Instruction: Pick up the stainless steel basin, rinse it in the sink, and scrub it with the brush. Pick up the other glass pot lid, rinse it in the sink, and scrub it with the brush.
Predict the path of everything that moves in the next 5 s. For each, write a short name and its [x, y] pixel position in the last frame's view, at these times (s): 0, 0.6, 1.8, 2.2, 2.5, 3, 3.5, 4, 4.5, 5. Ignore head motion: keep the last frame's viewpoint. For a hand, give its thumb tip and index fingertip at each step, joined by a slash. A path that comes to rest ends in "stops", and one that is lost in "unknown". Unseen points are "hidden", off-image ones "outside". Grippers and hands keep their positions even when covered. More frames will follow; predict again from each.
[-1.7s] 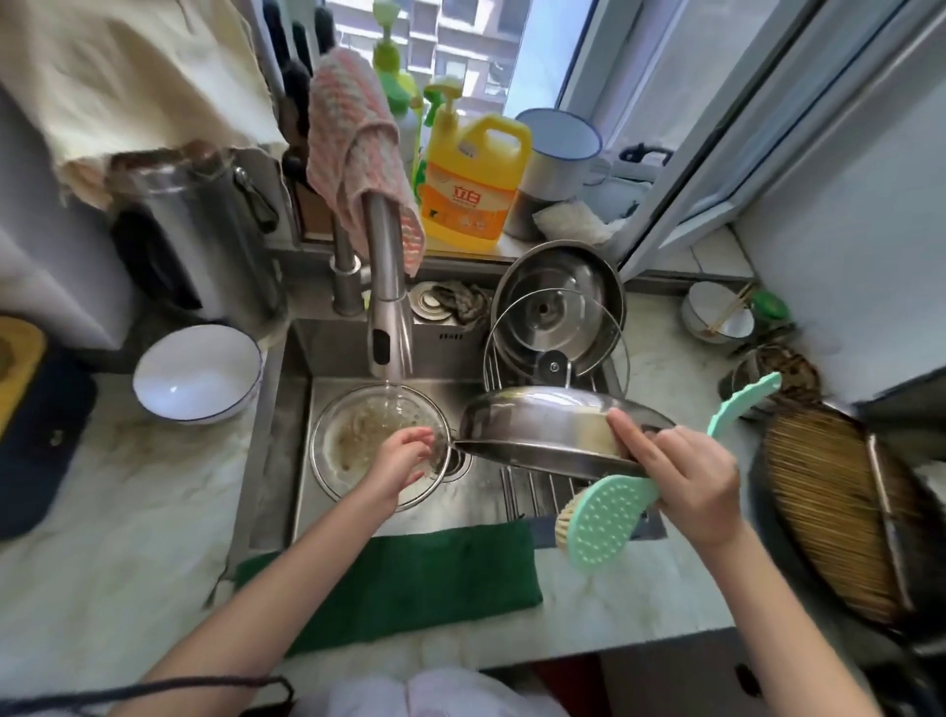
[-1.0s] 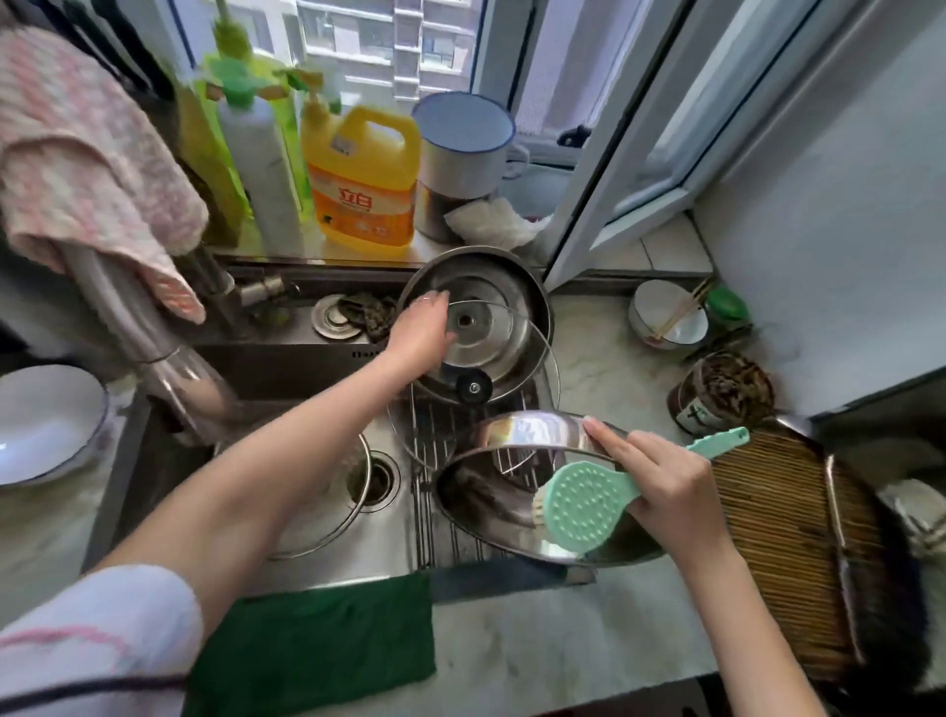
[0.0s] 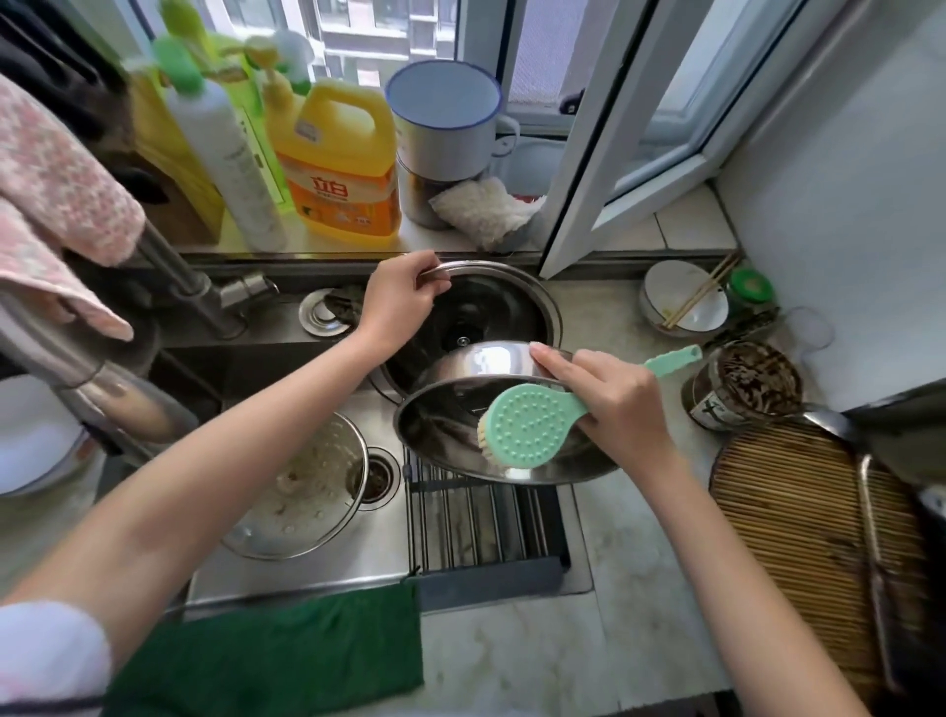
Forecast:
stainless steel basin: [503, 414] [472, 404] [464, 401] [482, 399] stops
green long-handled scrub brush: [576, 402] [532, 379] [557, 382] [532, 470] [445, 524] [376, 569] [356, 541] [283, 496] [227, 532] [304, 521]
glass pot lid with black knob: [288, 483] [288, 483] [288, 483] [288, 483] [288, 483] [291, 475] [255, 487] [194, 515] [203, 513] [174, 491]
left hand: [446, 284]/[441, 285] [446, 286]/[450, 275] [409, 291]/[425, 236] [355, 350]/[366, 328] [238, 533]/[237, 524] [239, 544]/[254, 542] [188, 531]/[194, 492] [78, 618]/[126, 584] [95, 625]/[123, 554] [93, 602]/[88, 509]
right hand: [560, 384]/[541, 340] [508, 355]/[485, 327] [527, 369]/[524, 320] [505, 440]/[506, 428] [429, 523]/[412, 505] [350, 559]/[355, 548] [334, 534]/[336, 497] [213, 479]/[213, 468] [174, 531]/[139, 517] [274, 515]/[252, 489]

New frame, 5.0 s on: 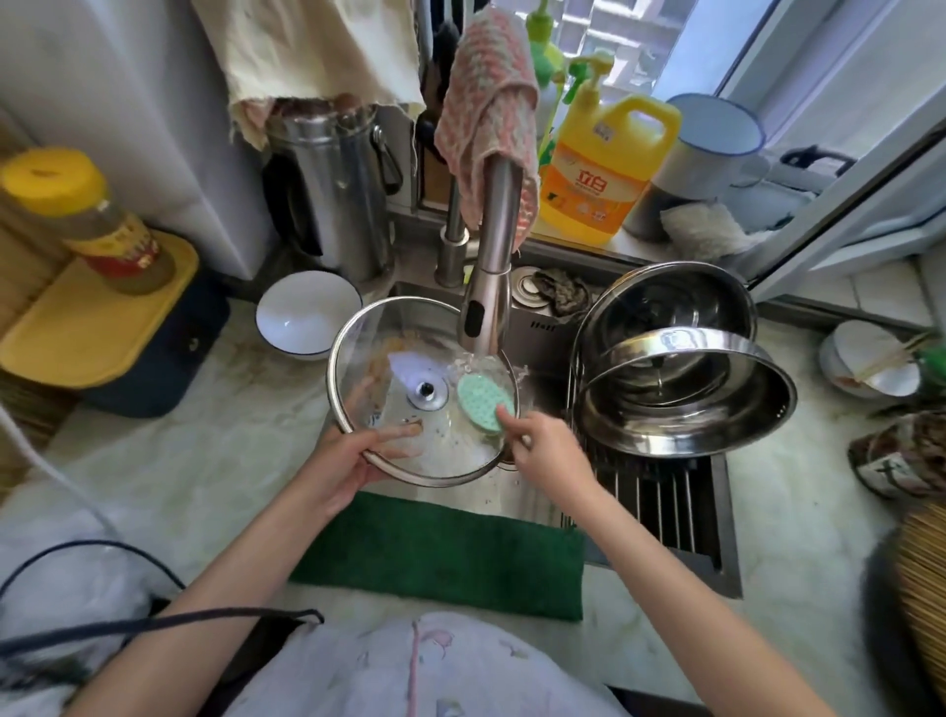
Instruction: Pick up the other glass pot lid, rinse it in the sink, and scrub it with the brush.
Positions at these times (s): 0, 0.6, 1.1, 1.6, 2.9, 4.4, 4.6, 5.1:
green long-handled scrub brush: [529, 444] [549, 441] [499, 448] [543, 465] [542, 431] [581, 431] stops
glass pot lid with black knob: [424, 390] [416, 391] [430, 394] [430, 403] [433, 427] [484, 426] [493, 417] [487, 415]
left hand: [410, 443]/[390, 379] [397, 449]/[383, 381] [392, 445]/[393, 388] [398, 460]/[393, 394] [414, 475]/[396, 408] [535, 412]/[547, 371] [486, 389]/[481, 359] [467, 393]/[467, 358]
right hand: [508, 431]/[489, 406] [520, 422]/[503, 403] [467, 444]/[445, 424] [503, 442]/[480, 423] [506, 402]/[493, 380] [562, 412]/[548, 406] stops

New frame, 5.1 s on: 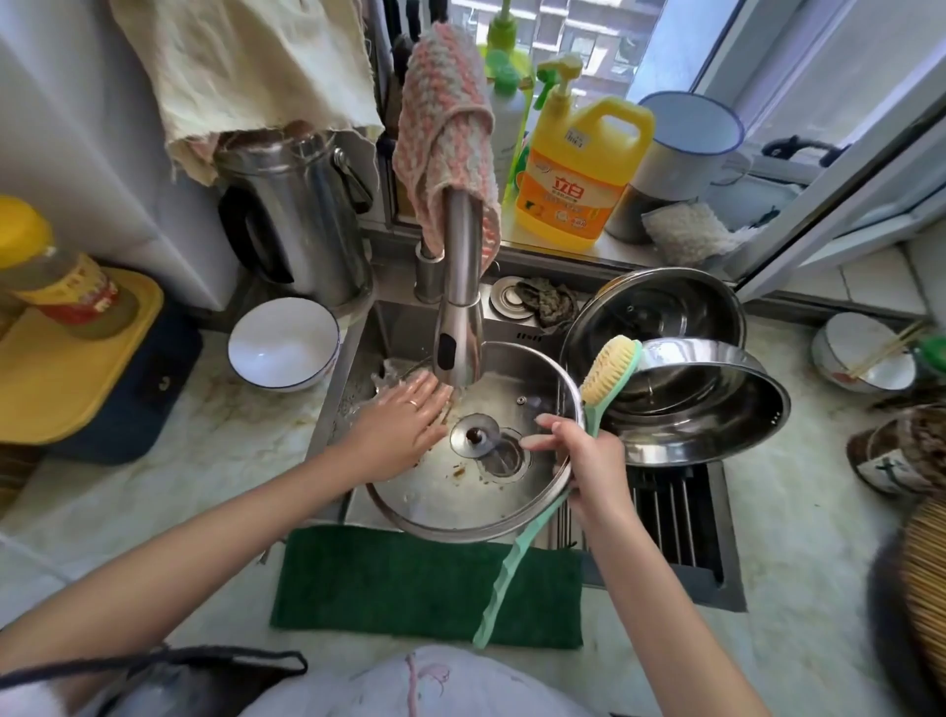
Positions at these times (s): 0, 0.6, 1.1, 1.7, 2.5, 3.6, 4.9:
green long-handled scrub brush: [573, 455] [511, 477] [545, 444] [556, 435] [535, 439] [485, 408] [513, 416]
glass pot lid with black knob: [471, 441] [420, 418] [456, 399] [475, 418] [464, 400] [445, 470] [457, 498]
left hand: [449, 421]/[448, 382] [334, 357]/[348, 326] [415, 391]/[379, 345] [479, 411]/[476, 368] [445, 435]/[448, 421] [403, 453]/[416, 419] [426, 473]/[429, 437]
right hand: [552, 431]/[534, 430] [493, 438]/[476, 427] [534, 389]/[519, 394] [535, 397]/[530, 400] [511, 348]/[500, 374] [459, 405]/[440, 388] [481, 402]/[465, 374]

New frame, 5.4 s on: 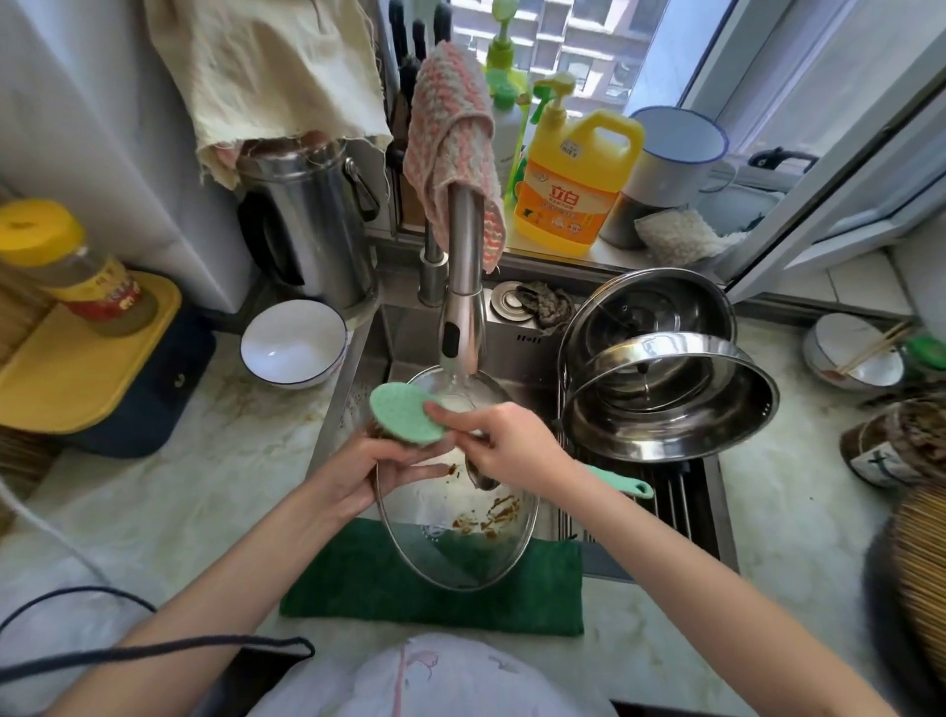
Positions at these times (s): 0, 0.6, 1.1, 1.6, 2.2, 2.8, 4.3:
green long-handled scrub brush: [488, 441] [551, 458] [544, 459] [521, 474] [541, 485] [475, 453] [588, 460]
glass pot lid with black knob: [457, 478] [409, 415] [407, 399] [412, 396] [406, 395] [418, 415] [488, 448]
left hand: [427, 458]/[438, 419] [364, 404]/[361, 388] [350, 413]/[350, 388] [366, 413]/[376, 371] [359, 416]/[369, 373] [375, 435]/[384, 382] [400, 445]/[436, 411]
right hand: [452, 435]/[427, 403] [520, 443]/[519, 412] [512, 442]/[512, 409] [494, 463]/[490, 429] [514, 451]/[518, 421] [441, 434]/[425, 396] [569, 415]/[555, 425]

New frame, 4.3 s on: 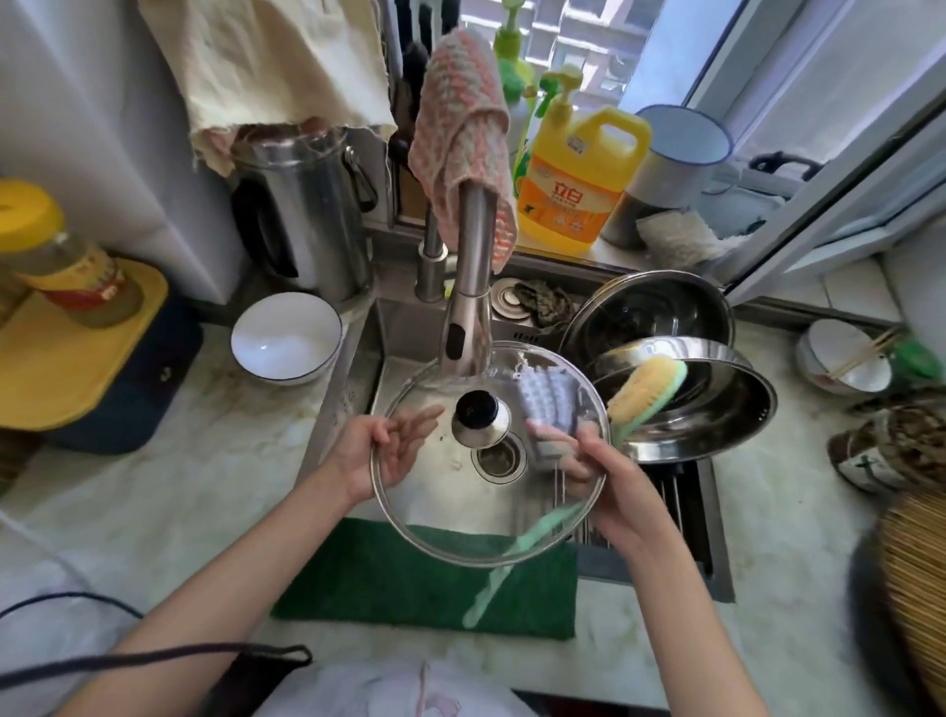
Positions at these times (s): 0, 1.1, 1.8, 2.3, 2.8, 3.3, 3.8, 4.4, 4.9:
green long-handled scrub brush: [591, 467] [573, 435] [575, 445] [572, 467] [536, 481] [482, 450] [463, 449] [500, 426] [504, 483]
glass pot lid with black knob: [489, 452] [506, 426] [501, 432] [490, 465] [457, 444] [385, 412] [368, 400] [389, 400] [405, 415]
left hand: [399, 448]/[435, 412] [470, 406]/[480, 391] [470, 405]/[477, 389] [458, 412]/[468, 386] [387, 431]/[399, 418] [312, 433]/[331, 386] [310, 436]/[317, 384] [337, 435]/[338, 385] [349, 435]/[356, 388]
right hand: [574, 422]/[558, 430] [556, 397]/[571, 416] [560, 406]/[578, 423] [543, 433]/[569, 444] [538, 437]/[556, 451] [487, 382]/[484, 415] [476, 382]/[476, 388] [487, 398]/[485, 368] [479, 468]/[466, 426]

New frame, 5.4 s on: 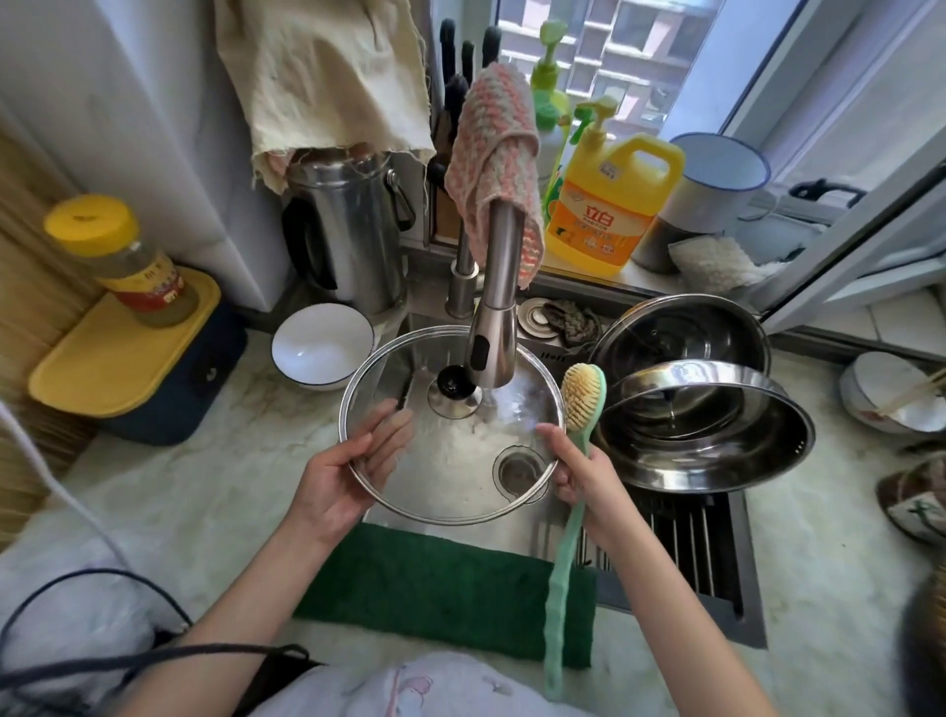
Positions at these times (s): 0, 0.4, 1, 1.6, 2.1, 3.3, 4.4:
green long-handled scrub brush: [573, 495] [584, 483] [615, 494] [608, 550] [528, 472] [601, 488] [560, 480]
glass pot lid with black knob: [451, 424] [486, 449] [564, 488] [512, 491] [480, 479] [418, 463] [440, 411]
left hand: [380, 433]/[400, 402] [427, 472]/[440, 457] [497, 399]/[524, 420] [458, 496]/[485, 464] [420, 512]/[446, 433] [368, 507]/[383, 438] [404, 471]/[404, 382]
right hand: [549, 427]/[535, 434] [558, 435]/[550, 433] [571, 497]/[582, 483] [558, 563]/[561, 536] [485, 446]/[479, 423] [532, 451]/[526, 438] [527, 418]/[530, 424]

